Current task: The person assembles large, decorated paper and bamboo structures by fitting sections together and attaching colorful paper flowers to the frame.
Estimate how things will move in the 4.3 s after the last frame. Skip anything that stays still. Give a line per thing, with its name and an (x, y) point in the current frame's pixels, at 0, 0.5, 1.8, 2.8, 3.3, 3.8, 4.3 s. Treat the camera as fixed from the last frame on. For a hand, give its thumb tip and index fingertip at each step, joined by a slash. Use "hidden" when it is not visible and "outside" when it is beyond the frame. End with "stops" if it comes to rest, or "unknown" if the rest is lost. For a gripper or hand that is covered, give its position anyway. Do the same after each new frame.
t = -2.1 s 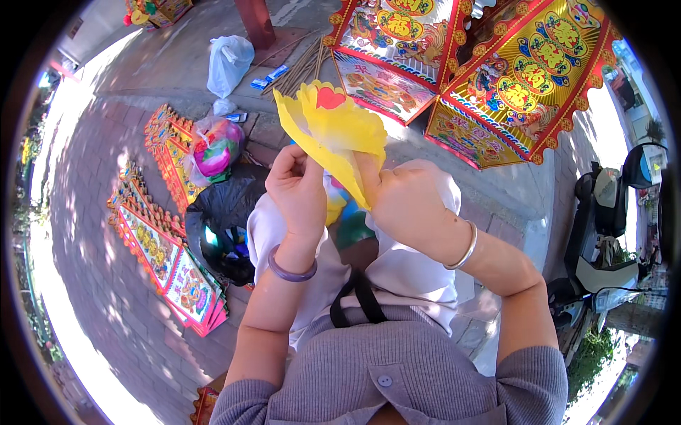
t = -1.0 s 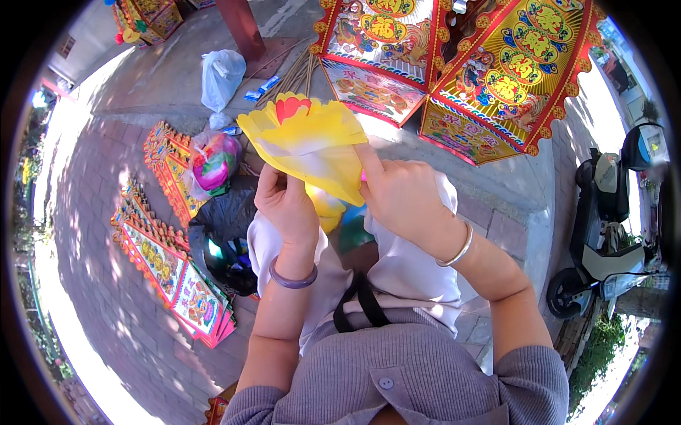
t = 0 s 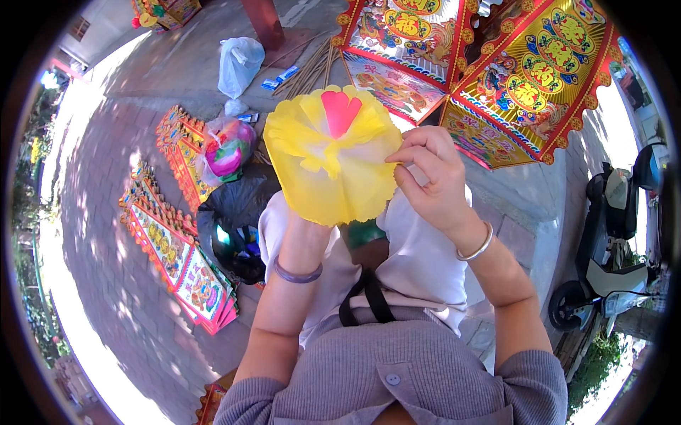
yellow paper flower: (332, 154) (344, 145) (353, 186) (423, 152) (500, 161) (490, 130) (479, 125)
left hand: (332, 134)/(341, 117) (337, 154)/(339, 139) (334, 183)/(336, 161) (396, 163)/(399, 157) (439, 146)/(439, 143) (439, 94)/(436, 82) (442, 95)/(442, 86)
right hand: (399, 167)/(398, 158) (391, 203)/(391, 173) (403, 124)/(394, 116) (419, 157)/(408, 128) (494, 158)/(482, 141) (488, 127)/(481, 114) (478, 125)/(468, 110)

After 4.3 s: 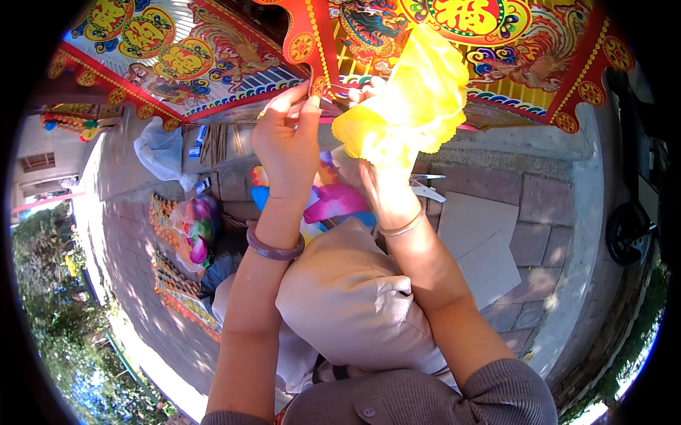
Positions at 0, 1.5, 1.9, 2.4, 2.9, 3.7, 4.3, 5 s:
yellow paper flower: (410, 104) (410, 89) (452, 83) (448, 90) (454, 89) (453, 90) (454, 82) (395, 91)
left hand: (313, 99)/(306, 83) (336, 101)/(333, 95) (352, 95)/(352, 88) (359, 96)/(359, 91) (359, 98)/(358, 92) (367, 100)/(363, 93) (376, 106)/(371, 103) (391, 123)/(354, 94)
right hand: (405, 108)/(379, 87) (367, 110)/(418, 71) (404, 99)/(416, 79) (406, 104)/(411, 85) (411, 105)/(416, 88) (410, 107)/(417, 89) (403, 95)/(400, 85) (385, 107)/(401, 81)

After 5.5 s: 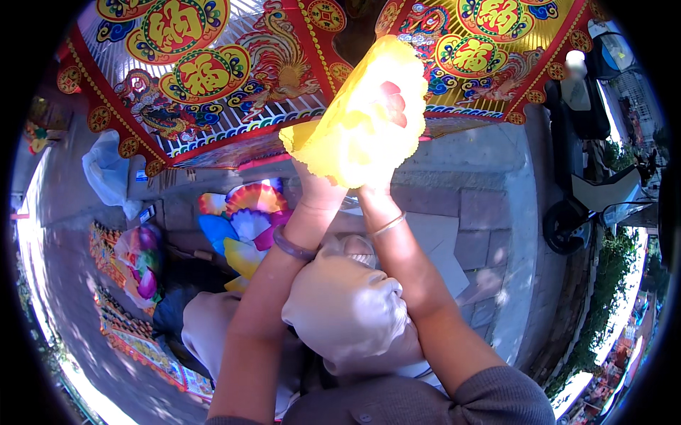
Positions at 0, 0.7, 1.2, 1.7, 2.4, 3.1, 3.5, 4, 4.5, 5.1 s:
yellow paper flower: (364, 117) (334, 120) (372, 128) (370, 141) (346, 178) (337, 171) (332, 164) (332, 172) (335, 171) (339, 173)
left hand: (356, 140)/(341, 124) (318, 137)/(305, 113) (354, 139)/(392, 92) (378, 112)/(415, 80) (375, 152)/(355, 138) (339, 133)/(335, 118) (329, 134)/(327, 116) (318, 138)/(321, 122) (321, 142)/(323, 125) (327, 142)/(332, 128)
right hand: (351, 118)/(369, 97) (366, 129)/(361, 118) (350, 126)/(351, 101) (363, 127)/(359, 112) (348, 140)/(342, 126) (347, 130)/(348, 126) (345, 131)/(347, 119) (340, 137)/(347, 129) (338, 137)/(347, 130) (344, 137)/(351, 132)

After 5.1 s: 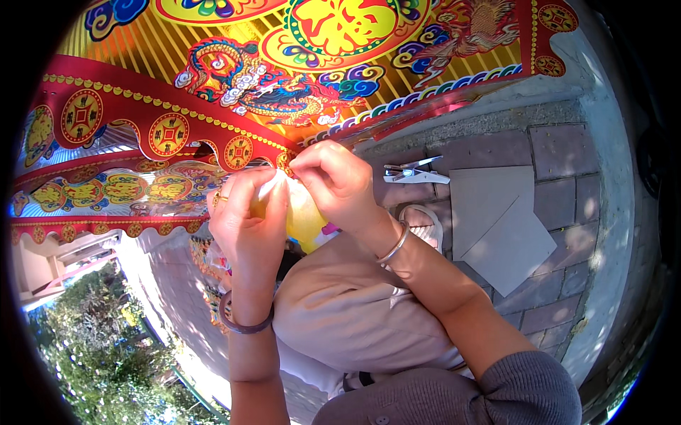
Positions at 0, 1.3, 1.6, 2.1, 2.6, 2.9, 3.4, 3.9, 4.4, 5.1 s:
yellow paper flower: (298, 212) (300, 222) (300, 223) (302, 224) (315, 209) (302, 203) (287, 206) (269, 201) (278, 196) (314, 161)
left hand: (278, 186)/(272, 175) (275, 191)/(271, 182) (279, 191)/(274, 183) (265, 179)/(266, 168) (281, 172)/(278, 166) (283, 187)/(278, 174) (277, 188)/(269, 170) (280, 160)/(270, 140) (270, 159)/(260, 141) (313, 176)/(294, 154)
right hand: (298, 167)/(300, 163) (295, 164)/(296, 159) (287, 171)/(292, 163) (294, 164)/(288, 154) (313, 168)/(304, 167) (306, 165)/(288, 168) (297, 167)/(281, 173) (302, 174)/(279, 174) (295, 211)/(281, 179) (305, 234)/(268, 226)

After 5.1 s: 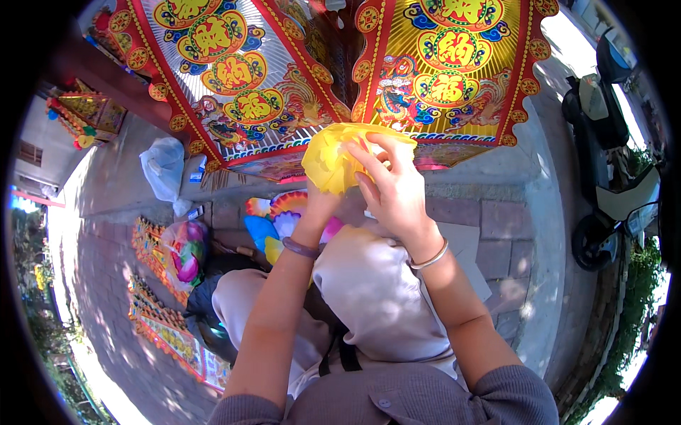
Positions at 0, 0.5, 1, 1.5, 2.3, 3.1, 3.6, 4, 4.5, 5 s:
yellow paper flower: (349, 155) (355, 145) (355, 147) (334, 156) (348, 155) stops
red and orange paper flower: (292, 203) (292, 203) (292, 203) (292, 203) (292, 203) (292, 203) (297, 200) (278, 206) (212, 237) (172, 256)
left hand: (348, 163)/(342, 143) (330, 170)/(318, 153) (324, 179)/(318, 166) (226, 200)/(222, 185) (133, 274)/(129, 259) (141, 295)/(137, 275) (145, 293)/(142, 275) (147, 285)/(146, 269) (218, 253)/(213, 242) (199, 264)/(200, 257)
right hand: (362, 177)/(353, 154) (363, 165)/(360, 131) (358, 181)/(355, 131) (317, 182)/(306, 147) (293, 228)/(295, 220) (316, 225)/(317, 218) (316, 206)/(325, 194) (298, 208)/(302, 197) (244, 222)/(241, 209) (197, 238)/(179, 206)

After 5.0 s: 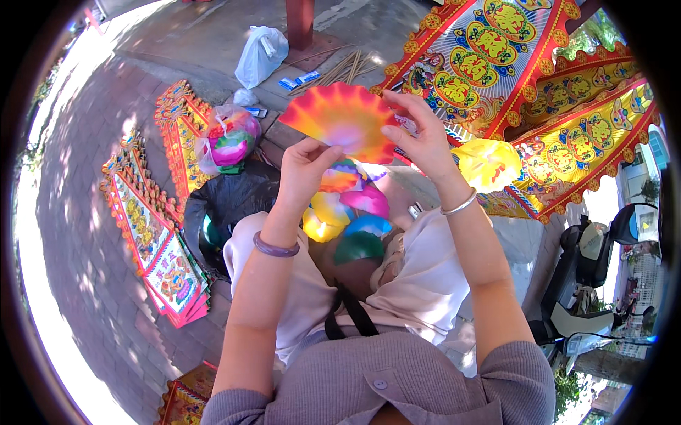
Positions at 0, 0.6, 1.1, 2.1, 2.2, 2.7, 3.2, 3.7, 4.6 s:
red and orange paper flower: (343, 122) (334, 108) (346, 119) (342, 120) (344, 124) (352, 132) (342, 138) (352, 150) (317, 169)
left hand: (340, 150)/(341, 145) (327, 132)/(324, 121) (327, 120)/(337, 105) (313, 119)/(341, 100) (317, 119)/(345, 102) (327, 131)/(343, 113) (323, 142)/(329, 121) (326, 161)/(329, 141) (308, 161)/(319, 143)
right hand: (384, 130)/(389, 97) (364, 152)/(362, 141) (376, 124)/(378, 108) (370, 136)/(374, 119) (371, 134)/(376, 115) (372, 148)/(371, 136) (365, 152)/(364, 135) (364, 166)/(357, 144) (354, 176)/(349, 158)

